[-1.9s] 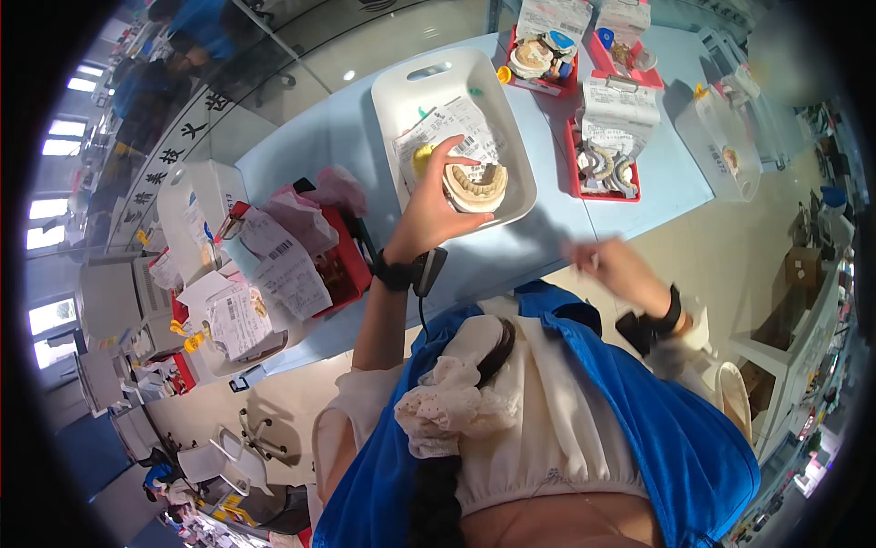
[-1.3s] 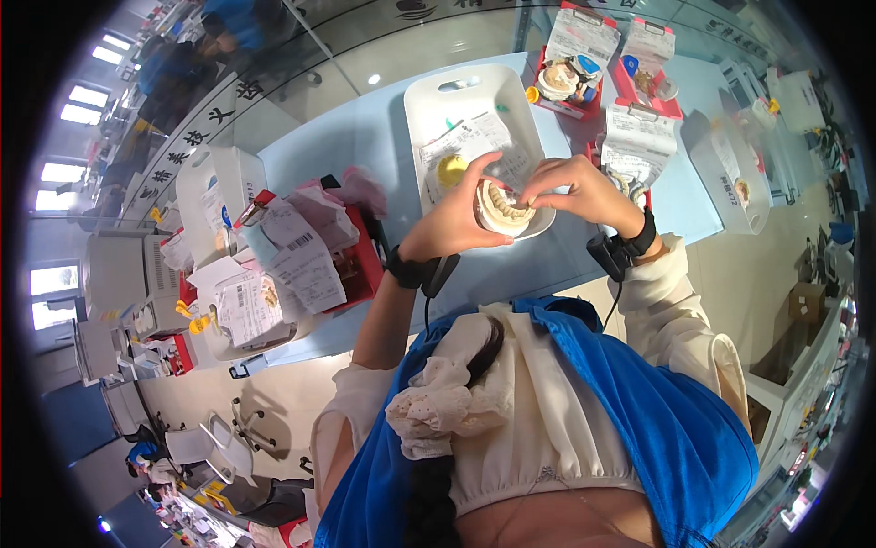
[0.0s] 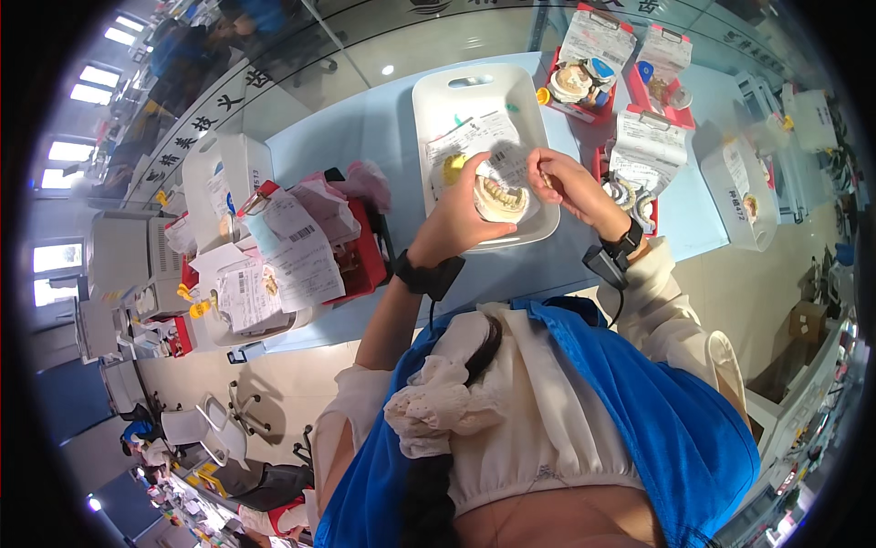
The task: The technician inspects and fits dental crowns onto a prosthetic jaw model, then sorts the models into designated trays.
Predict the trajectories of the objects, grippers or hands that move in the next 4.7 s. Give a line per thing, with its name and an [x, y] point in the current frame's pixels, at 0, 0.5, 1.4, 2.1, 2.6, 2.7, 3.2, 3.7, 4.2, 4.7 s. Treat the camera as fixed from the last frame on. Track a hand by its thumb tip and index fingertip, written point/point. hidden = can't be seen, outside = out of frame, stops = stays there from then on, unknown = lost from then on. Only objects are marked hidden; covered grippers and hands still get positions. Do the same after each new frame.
small dental crown bridge: [545, 177] [528, 192] [526, 194] hidden hidden hidden hidden hidden hidden hidden
left hand: [511, 228]/[491, 156] [511, 231]/[491, 161] [511, 228]/[497, 166] [510, 224]/[499, 175] [637, 256]/[668, 239] [638, 254]/[669, 237] [646, 214]/[676, 190] [529, 207]/[537, 163] [508, 217]/[505, 178] [510, 225]/[504, 180]
right hand: [540, 167]/[537, 176] [514, 203]/[523, 202] [514, 199]/[526, 199] [516, 196]/[523, 194] [545, 174]/[539, 200] [589, 258]/[574, 280] [463, 161]/[466, 173] [493, 189]/[486, 178] [504, 185]/[510, 191] [507, 190]/[514, 196]

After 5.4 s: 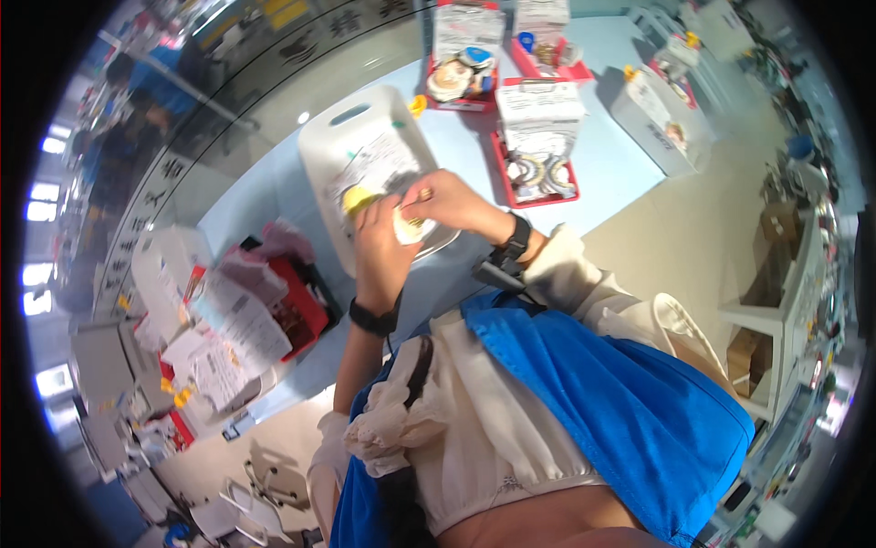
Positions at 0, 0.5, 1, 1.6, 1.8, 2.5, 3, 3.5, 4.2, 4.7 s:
beige plaster jaw model: [408, 225] [412, 228] [407, 229] [425, 218] [432, 219] [432, 219] [432, 219] [432, 219] [276, 192] [227, 240]
white plastic basket with paperwork: [372, 175] [372, 175] [372, 175] [372, 175] [372, 175] [380, 186] [381, 184] [392, 178] [213, 166] [188, 211]
yellow dental model on black base: [359, 201] [359, 201] [359, 201] [359, 201] [359, 201] [359, 201] [359, 201] [359, 201] [190, 172] [182, 228]
red tray with dental impressions and paperwork: [537, 159] [537, 159] [537, 159] [537, 159] [537, 159] [540, 161] [547, 117] [546, 104] stops
left hand: [417, 238]/[405, 200] [418, 238]/[407, 201] [416, 244]/[400, 202] [441, 230]/[422, 204] [413, 223]/[402, 202] [354, 265]/[356, 253] [351, 254]/[351, 246] [344, 222]/[342, 235] [147, 226]/[152, 218] [153, 247]/[157, 250]
right hand: [406, 214]/[407, 209] [409, 217]/[409, 212] [409, 217]/[408, 211] [426, 181]/[439, 195] [443, 167]/[462, 185] [520, 198]/[529, 219] [537, 147]/[547, 163] [487, 157]/[505, 179] [456, 186]/[479, 201] [471, 187]/[490, 202]

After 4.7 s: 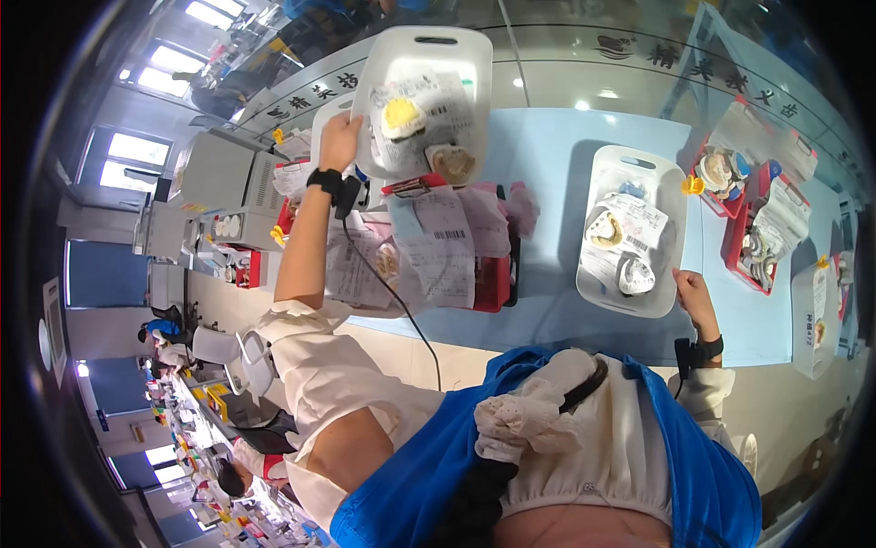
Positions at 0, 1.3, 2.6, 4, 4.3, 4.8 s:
beige plaster jaw model: [450, 163] [445, 185] hidden hidden hidden hidden
white plastic basket with paperwork: [423, 110] [456, 133] stops
yellow dental model on black base: [402, 119] [437, 161] [322, 230] outside outside outside
left hand: [360, 115]/[359, 120] [423, 180]/[451, 149] [286, 239]/[271, 186] outside outside outside
right hand: [675, 269]/[680, 291] [700, 279]/[695, 298] [688, 255]/[692, 277] outside outside outside

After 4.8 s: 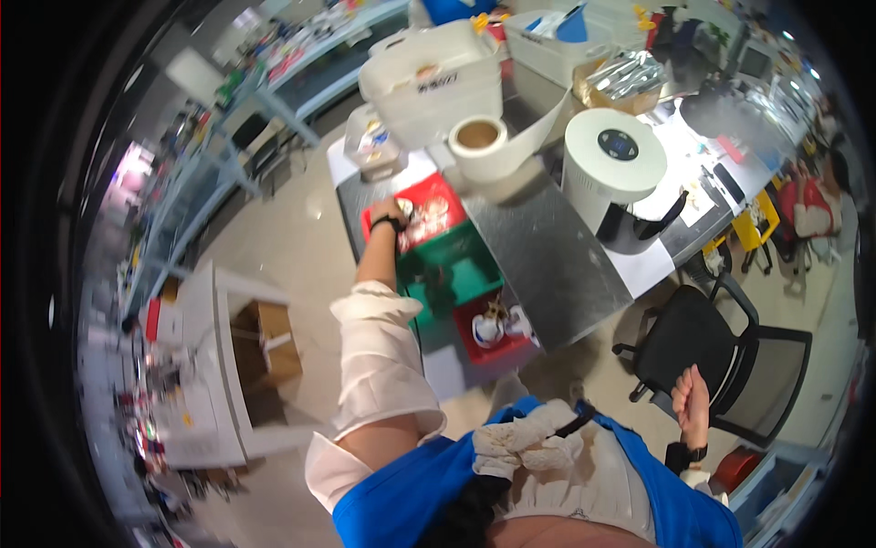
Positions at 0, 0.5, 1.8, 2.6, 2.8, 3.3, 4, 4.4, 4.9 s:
left hand: [404, 222]/[392, 204] [425, 214]/[412, 205] [783, 492]/[784, 490] outside unknown
right hand: [695, 366]/[692, 386] [671, 427]/[658, 443] outside unknown

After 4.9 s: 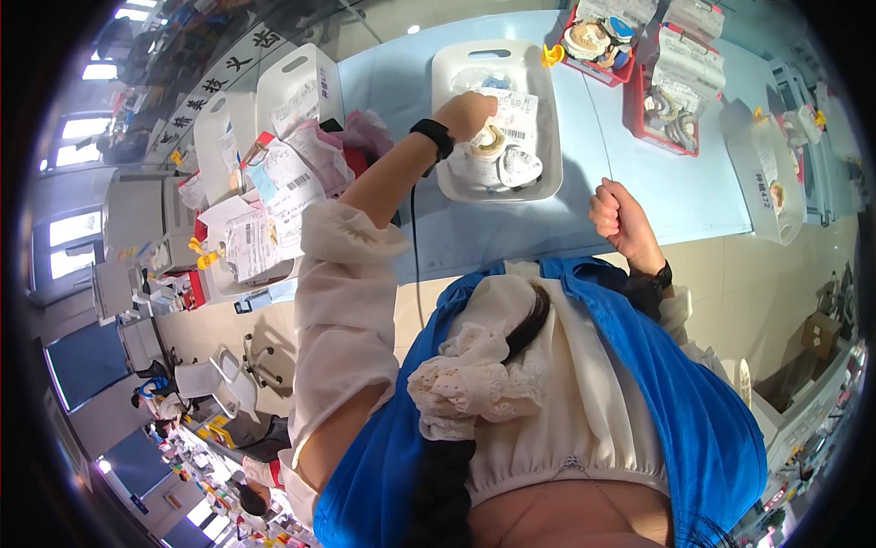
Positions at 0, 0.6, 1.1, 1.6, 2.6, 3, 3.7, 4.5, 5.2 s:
white and tan jaw model: [486, 141] [486, 141] [484, 145] [469, 135] [469, 137] [471, 132] [468, 127] [487, 117] [458, 110]
left hand: [489, 116]/[490, 119] [499, 114]/[499, 114] [496, 137]/[504, 139] [473, 115]/[473, 112] [473, 121]/[472, 122] [470, 114]/[471, 116] [467, 81]/[458, 91] [397, 337]/[398, 337] [525, 417]/[527, 421]

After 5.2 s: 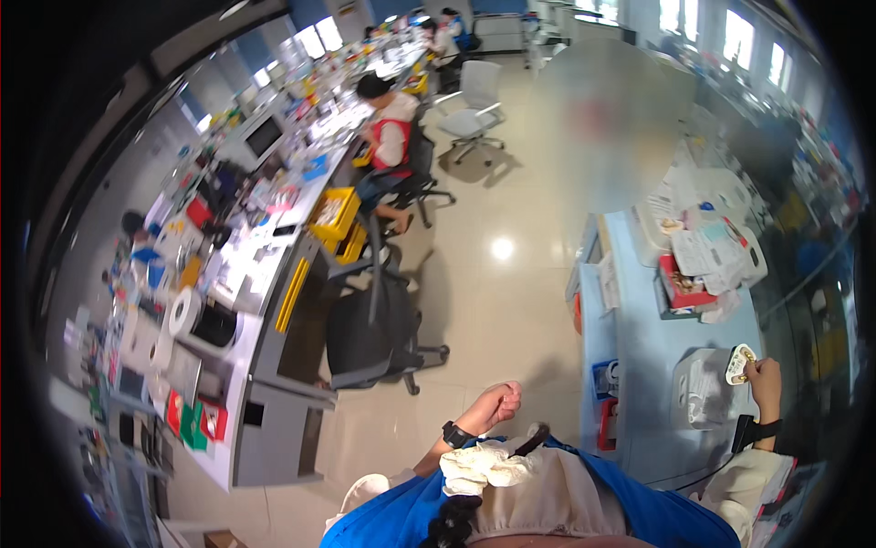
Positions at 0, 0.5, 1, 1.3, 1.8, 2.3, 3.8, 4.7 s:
white and tan jaw model: [740, 364] [430, 335] [197, 396] [156, 403] [195, 407] [176, 419] hidden hidden
left hand: [513, 394]/[512, 396] [321, 481]/[320, 485] [268, 532]/[270, 537] [237, 524]/[236, 525] [224, 520]/[225, 521] [210, 506]/[211, 509] [289, 146]/[339, 104] [412, 158]/[414, 158]
right hand: [747, 364]/[754, 374] [424, 332]/[448, 331] [176, 398]/[182, 388] [159, 402]/[160, 396] [194, 411]/[197, 406] [172, 418]/[173, 416] [281, 296]/[375, 296] [504, 48]/[512, 66]

